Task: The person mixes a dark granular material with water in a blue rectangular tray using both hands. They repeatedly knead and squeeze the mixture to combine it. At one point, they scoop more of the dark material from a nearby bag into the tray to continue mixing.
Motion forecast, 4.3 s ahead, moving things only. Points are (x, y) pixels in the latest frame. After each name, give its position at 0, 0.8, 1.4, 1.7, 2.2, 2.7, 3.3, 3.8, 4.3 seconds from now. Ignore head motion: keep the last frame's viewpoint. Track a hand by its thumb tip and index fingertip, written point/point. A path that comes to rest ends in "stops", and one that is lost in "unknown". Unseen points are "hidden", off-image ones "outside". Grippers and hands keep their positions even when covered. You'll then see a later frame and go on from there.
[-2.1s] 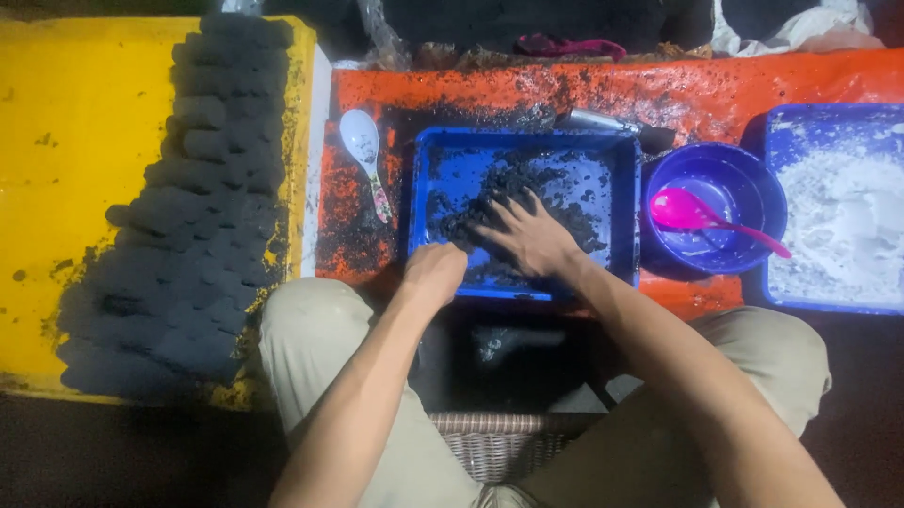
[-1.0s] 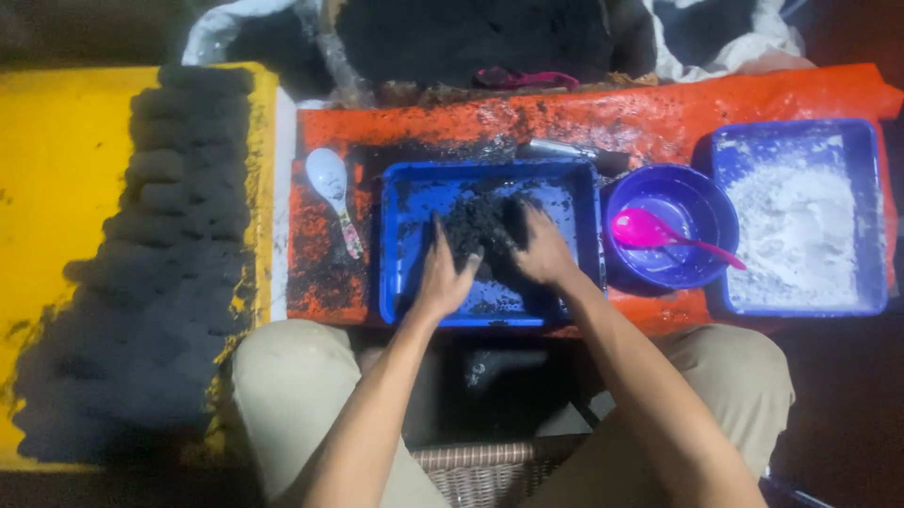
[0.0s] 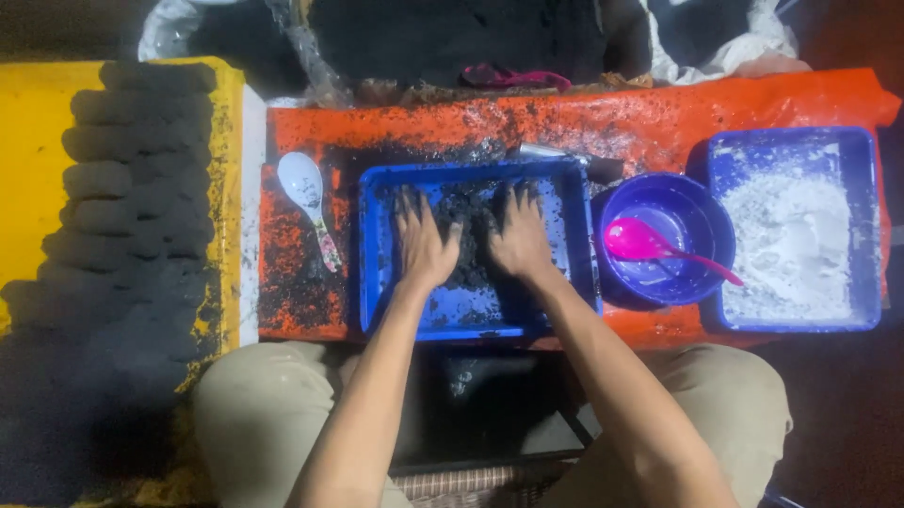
damp black granular mixture: (473, 233) (468, 255) (504, 254) (509, 239) (489, 243) (500, 240) (499, 246) (500, 246) (499, 238)
left hand: (461, 223)/(423, 192) (470, 244)/(460, 230) (469, 233)/(468, 222) (472, 230)/(462, 238) (451, 227)/(462, 216) (468, 226)/(463, 199) (474, 226)/(467, 213) (462, 238)/(472, 211) (458, 218)/(462, 171)
right hand: (487, 227)/(507, 183) (479, 279)/(465, 242) (550, 275)/(536, 241) (522, 246)/(518, 208) (501, 238)/(488, 218) (518, 233)/(502, 198) (532, 225)/(527, 212) (524, 238)/(517, 219) (524, 219)/(505, 176)

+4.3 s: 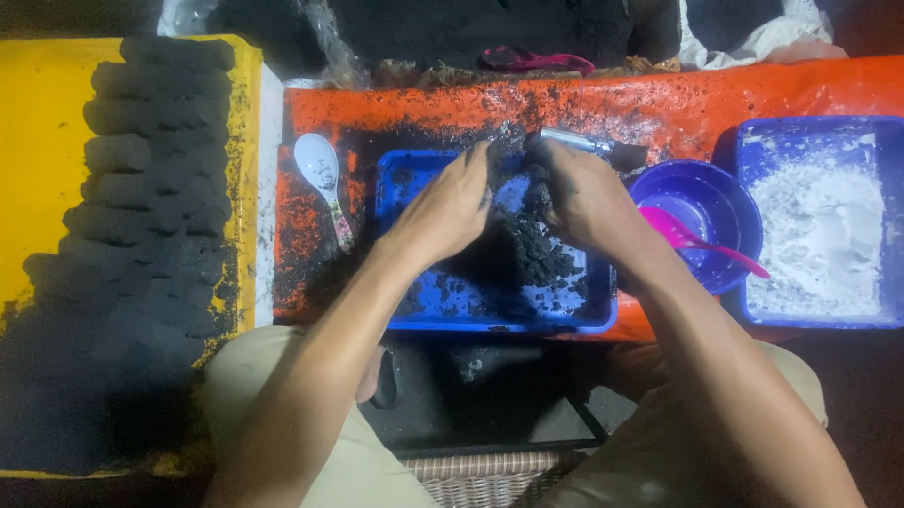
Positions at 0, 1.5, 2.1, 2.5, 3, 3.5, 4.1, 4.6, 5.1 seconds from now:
damp black granular mixture: (518, 220) (509, 229) (521, 230) (519, 230) (525, 229) (514, 228) (519, 227) (511, 232) (503, 234)
left hand: (478, 198)/(482, 150) (456, 222)/(463, 178) (477, 214)/(479, 212) (474, 213)/(482, 208) (495, 198)/(488, 203) (464, 211)/(486, 185) (469, 201)/(484, 180) (486, 200)/(475, 217) (474, 219)/(472, 208)
right hand: (544, 201)/(526, 157) (530, 224)/(520, 189) (548, 215)/(538, 205) (547, 213)/(533, 189) (537, 188)/(539, 194) (541, 206)/(527, 189) (543, 203)/(526, 183) (531, 211)/(532, 202) (526, 215)/(516, 183)

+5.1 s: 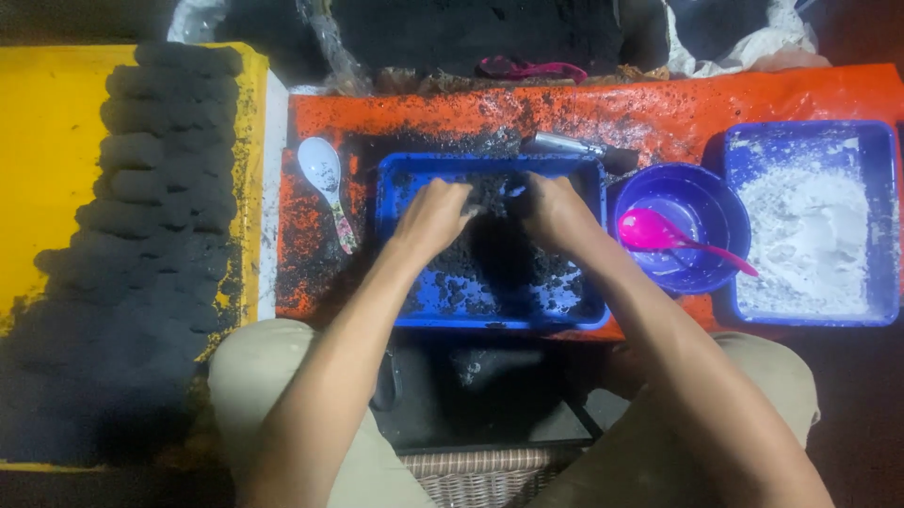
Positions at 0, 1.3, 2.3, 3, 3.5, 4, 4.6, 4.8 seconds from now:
damp black granular mixture: (500, 231) (484, 242) (514, 226) (502, 222) (504, 224) stops
left hand: (472, 218)/(470, 208) (465, 237)/(456, 237) (490, 205)/(490, 172) (465, 196)/(466, 135) (472, 188)/(475, 165) (448, 211)/(467, 166) (467, 209)/(478, 182) (461, 216)/(470, 189)
right hand: (521, 213)/(512, 183) (505, 242)/(508, 232) (522, 200)/(523, 185) (507, 208)/(499, 153) (523, 213)/(526, 199) (533, 207)/(524, 192) (528, 209)/(512, 185) (526, 204)/(520, 194)

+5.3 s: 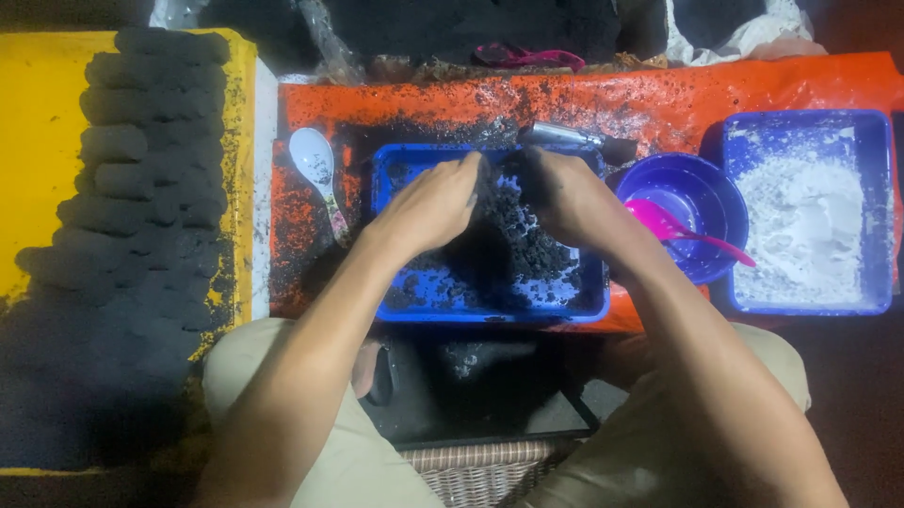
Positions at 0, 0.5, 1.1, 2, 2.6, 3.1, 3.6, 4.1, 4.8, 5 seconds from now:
damp black granular mixture: (508, 226) (513, 228) (509, 226) (505, 230) (492, 231) (488, 228) (484, 228) (497, 223) (515, 210) (515, 210)
left hand: (463, 200)/(470, 162) (486, 184)/(474, 197) (475, 187)/(468, 197) (490, 188)/(479, 192) (464, 232)/(464, 225) (478, 294)/(449, 204) (476, 259)/(483, 201) (474, 234)/(481, 208) (475, 182)/(481, 154) (464, 190)/(482, 151)
right hand: (529, 198)/(517, 175) (541, 187)/(540, 193) (543, 193)/(538, 180) (530, 204)/(525, 180) (550, 259)/(538, 224) (540, 240)/(558, 200) (492, 250)/(490, 204) (516, 240)/(500, 205) (542, 186)/(529, 160) (547, 167)/(533, 146)

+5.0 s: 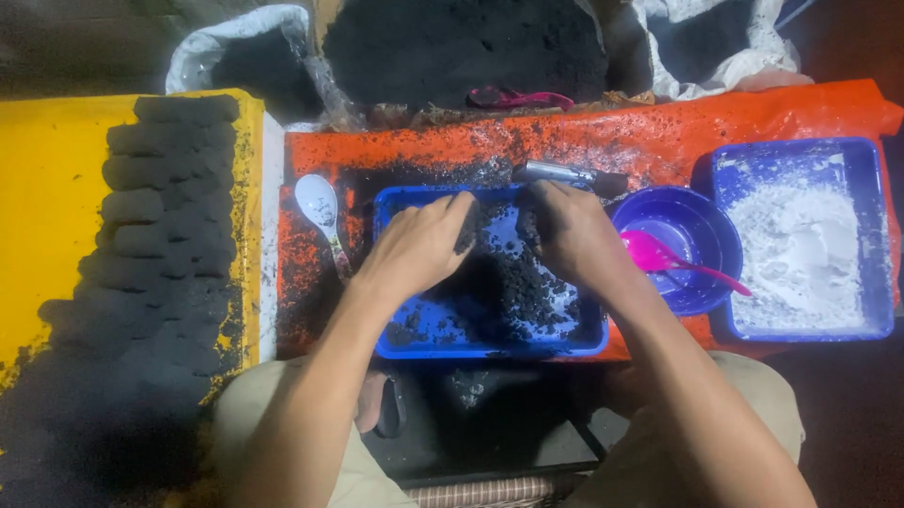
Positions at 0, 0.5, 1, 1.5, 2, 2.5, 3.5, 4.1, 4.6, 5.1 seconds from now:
left hand: (455, 244)/(471, 206) (457, 234)/(470, 209) (451, 246)/(474, 205) (482, 231)/(477, 223) (459, 251)/(477, 219) (456, 243)/(477, 210) (456, 233)/(474, 209) (446, 251)/(466, 202) (467, 231)/(463, 202) (448, 243)/(470, 207)
right hand: (533, 220)/(519, 202) (536, 222)/(531, 225) (527, 227)/(519, 200) (529, 216)/(513, 205) (537, 239)/(518, 217) (534, 233)/(515, 205) (524, 223)/(519, 205) (531, 218)/(506, 187) (523, 197)/(523, 206) (534, 221)/(520, 188)

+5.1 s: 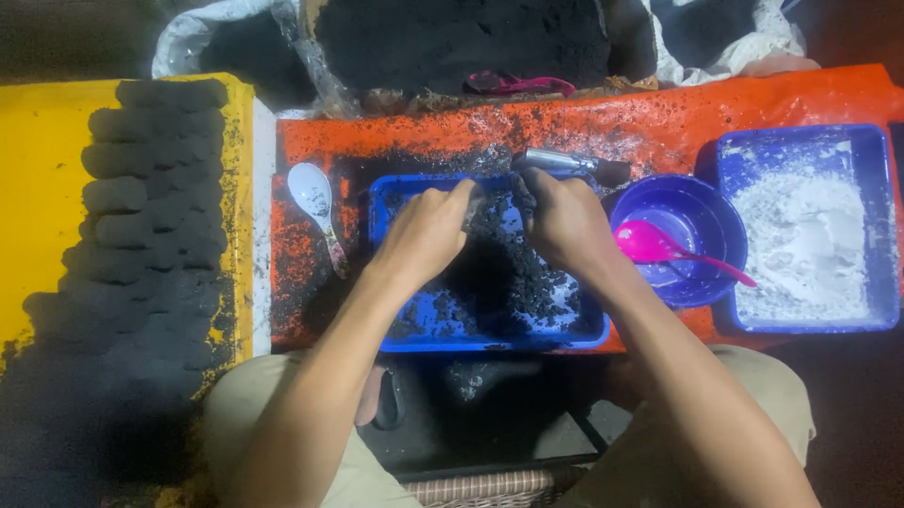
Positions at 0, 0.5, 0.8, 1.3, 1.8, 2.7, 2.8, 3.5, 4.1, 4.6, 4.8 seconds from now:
damp black granular mixture: (503, 254) (493, 256) (500, 256) (479, 234) (476, 233) (496, 237) (500, 234) (516, 244) stops
left hand: (447, 231)/(470, 193) (442, 242)/(467, 204) (459, 246)/(459, 203) (476, 241)/(460, 199) (477, 232)/(464, 198) (466, 230)/(468, 213) (465, 230)/(472, 221) (467, 238)/(478, 193) (476, 230)/(485, 185) (483, 217)/(488, 196) (489, 227)/(491, 198)
right hand: (536, 208)/(521, 174) (545, 227)/(526, 197) (540, 253)/(541, 210) (483, 243)/(501, 190) (453, 263)/(462, 198) (502, 253)/(496, 209) (490, 253)/(496, 202) (521, 220)/(519, 221) (527, 234)/(508, 189) (530, 226)/(521, 197) (537, 213)/(533, 201)

